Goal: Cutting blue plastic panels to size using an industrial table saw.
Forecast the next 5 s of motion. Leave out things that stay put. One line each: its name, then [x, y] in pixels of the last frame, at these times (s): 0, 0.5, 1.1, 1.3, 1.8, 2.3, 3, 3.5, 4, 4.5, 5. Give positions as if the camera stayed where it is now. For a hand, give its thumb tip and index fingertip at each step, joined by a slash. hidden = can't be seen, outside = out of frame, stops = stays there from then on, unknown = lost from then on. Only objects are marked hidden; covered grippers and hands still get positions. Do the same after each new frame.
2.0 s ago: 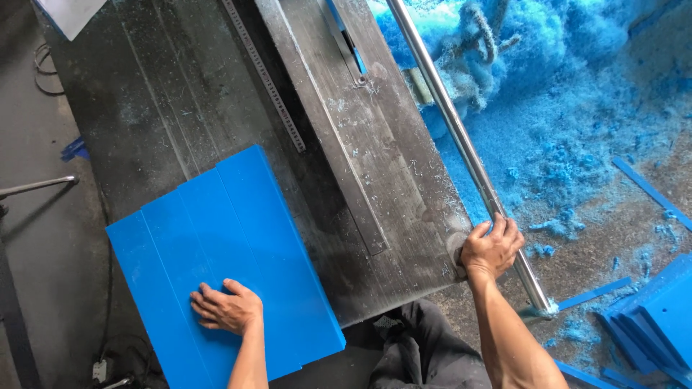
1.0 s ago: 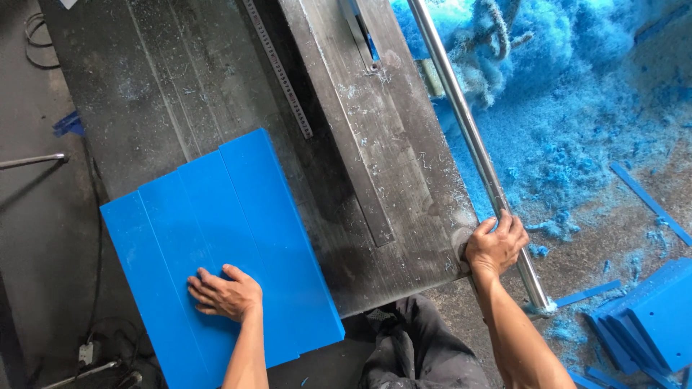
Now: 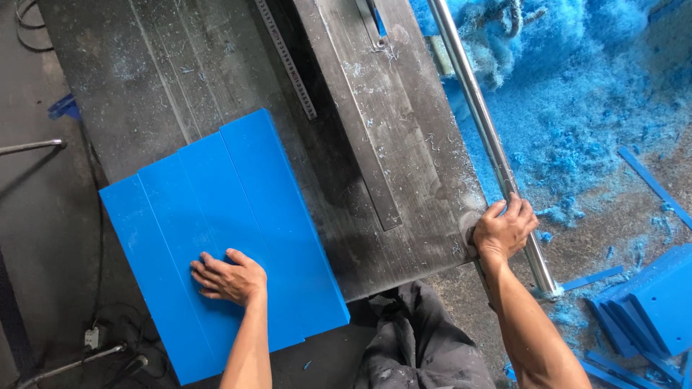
right hand: [501, 203]/[513, 195] [500, 203]/[511, 195] [500, 201]/[510, 194] [500, 201]/[510, 195] [499, 201]/[510, 194] [499, 199]/[510, 193] [499, 197]/[511, 191] [501, 195]/[513, 189] [502, 193]/[515, 187] [504, 191]/[515, 184] [483, 172]/[497, 150]

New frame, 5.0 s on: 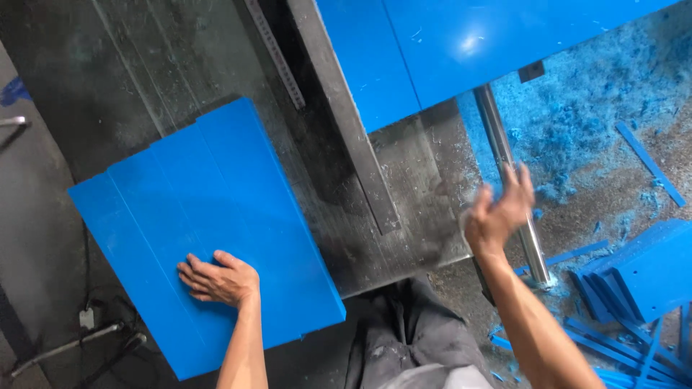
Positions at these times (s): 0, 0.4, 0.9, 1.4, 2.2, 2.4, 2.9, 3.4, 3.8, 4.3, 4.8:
blue plastic strip stack: [368, 56] [356, 51] [351, 43] [376, 97] [457, 287] [451, 328] [179, 282] [159, 249] [154, 259] [147, 259] [155, 260]
left hand: [218, 250]/[189, 254] [224, 252]/[195, 256] [225, 248]/[195, 252] [223, 248]/[194, 251] [220, 244]/[191, 250] [224, 247]/[197, 254] [173, 243]/[178, 234] [144, 244]/[161, 223] [151, 257]/[171, 236] [137, 262]/[143, 236] [135, 260]/[144, 235]
right hand: [484, 183]/[501, 160] [359, 83]/[360, 47] [367, 108]/[364, 76] [389, 168]/[385, 137] [448, 308]/[474, 262] [466, 370]/[490, 319] [214, 293]/[213, 255] [173, 273]/[164, 246] [195, 303]/[183, 274] [224, 330]/[218, 304] [222, 329]/[217, 304]

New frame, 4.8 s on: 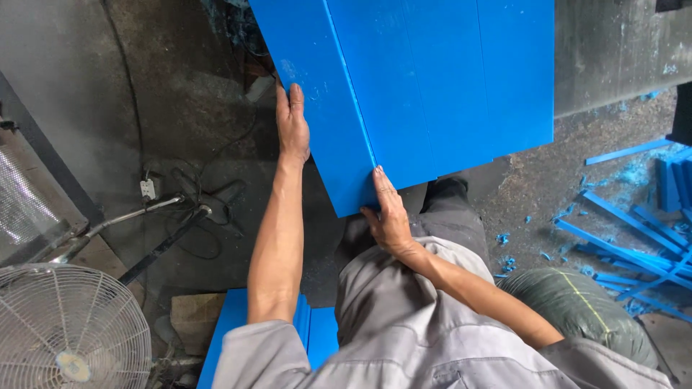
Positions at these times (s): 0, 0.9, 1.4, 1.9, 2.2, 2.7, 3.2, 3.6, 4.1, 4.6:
blue plastic strip stack: [319, 92] [315, 96] [312, 95] [288, 100] stops
left hand: [293, 86]/[288, 65] [326, 173]/[336, 174] [326, 175]/[320, 174] [402, 116]/[368, 94] [402, 91]/[368, 85] [418, 86]/[384, 79] [423, 81]/[388, 74] stops
right hand: [364, 208]/[377, 170] [366, 206]/[376, 162] [435, 179]/[436, 156] [621, 137]/[639, 129] [654, 118]/[639, 122] [659, 129]/[633, 137] [671, 126]/[643, 128] [679, 121]/[647, 124] [676, 123]/[641, 125] [673, 122]/[640, 125]

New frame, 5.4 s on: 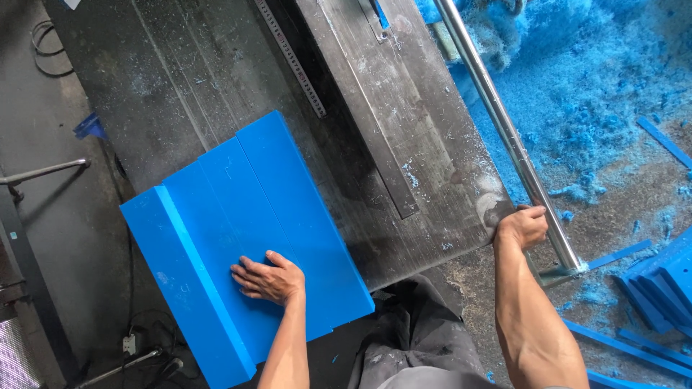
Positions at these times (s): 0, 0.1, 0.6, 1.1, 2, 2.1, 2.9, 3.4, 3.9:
right hand: [544, 206]/[520, 208] [545, 206]/[520, 208] [543, 203]/[519, 206] [542, 205]/[517, 208] [543, 202]/[519, 205] [543, 202]/[519, 204] [534, 200]/[522, 203] [424, 124]/[418, 114] [366, 58]/[352, 44]

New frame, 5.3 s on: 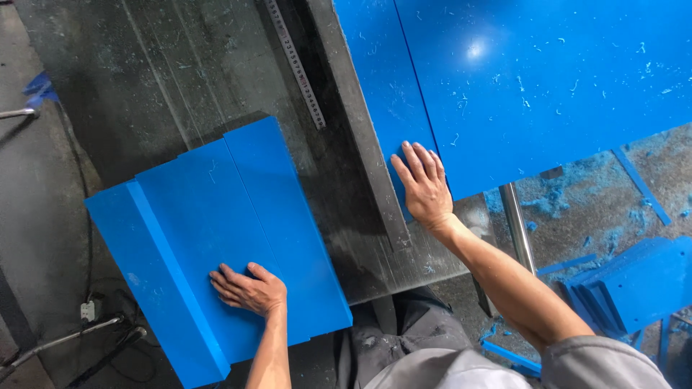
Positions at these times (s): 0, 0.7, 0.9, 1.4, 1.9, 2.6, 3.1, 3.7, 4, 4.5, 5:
blue plastic strip stack: [391, 108] [399, 267] [393, 298] [247, 360] [88, 359] [86, 360] outside stops
left hand: [251, 264]/[220, 265] [249, 261]/[218, 260] [195, 286]/[156, 293] [198, 269]/[185, 260] [190, 258]/[180, 255] [201, 289]/[198, 279] [202, 286]/[198, 284] [345, 263]/[333, 248] [341, 238]/[322, 225] [337, 234]/[316, 222] [336, 235]/[316, 226]
right hand: [413, 180]/[395, 158] [405, 259]/[434, 223] [419, 291]/[451, 254] [319, 352]/[335, 319] [235, 283]/[227, 259] [252, 281]/[252, 246] [349, 280]/[354, 261] [494, 192]/[493, 191] [503, 197]/[497, 200] [506, 199]/[500, 203] [502, 201]/[496, 206]

